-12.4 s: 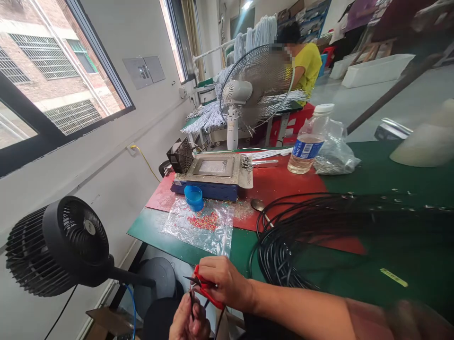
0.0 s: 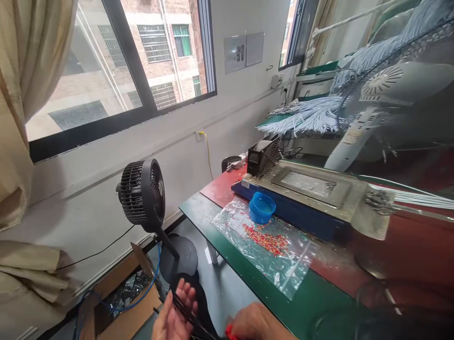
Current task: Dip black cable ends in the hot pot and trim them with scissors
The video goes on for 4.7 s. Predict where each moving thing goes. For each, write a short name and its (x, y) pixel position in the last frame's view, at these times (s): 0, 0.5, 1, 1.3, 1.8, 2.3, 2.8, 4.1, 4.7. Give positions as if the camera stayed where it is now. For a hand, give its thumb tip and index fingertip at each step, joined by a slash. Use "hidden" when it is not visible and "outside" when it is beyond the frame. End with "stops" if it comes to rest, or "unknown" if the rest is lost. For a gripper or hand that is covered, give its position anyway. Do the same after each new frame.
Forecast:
red-handled scissors: (230, 331) (231, 321) (232, 313) (242, 295) (251, 291) (236, 319) (244, 311) (251, 293) (252, 291)
bunch of black cables: (190, 316) (154, 319) (152, 320) (208, 326) (220, 330) (199, 322) (202, 320) (219, 327) (220, 324)
left hand: (174, 291)/(181, 282) (133, 293)/(139, 279) (160, 290)/(160, 282) (223, 307)/(222, 301) (237, 313)/(234, 321) (209, 292)/(209, 293) (216, 288)/(213, 287) (231, 303)/(234, 324) (232, 305)/(235, 318)

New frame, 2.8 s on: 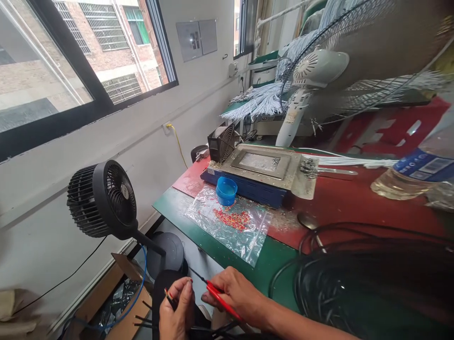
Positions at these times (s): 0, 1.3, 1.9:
red-handled scissors: (216, 294) (218, 277) (218, 275)
bunch of black cables: (179, 317) (191, 320) (192, 317)
left hand: (189, 281)/(189, 280) (202, 292)/(208, 309) (203, 294)/(209, 303)
right hand: (200, 300)/(226, 307) (208, 284)/(219, 304) (206, 277)/(217, 304)

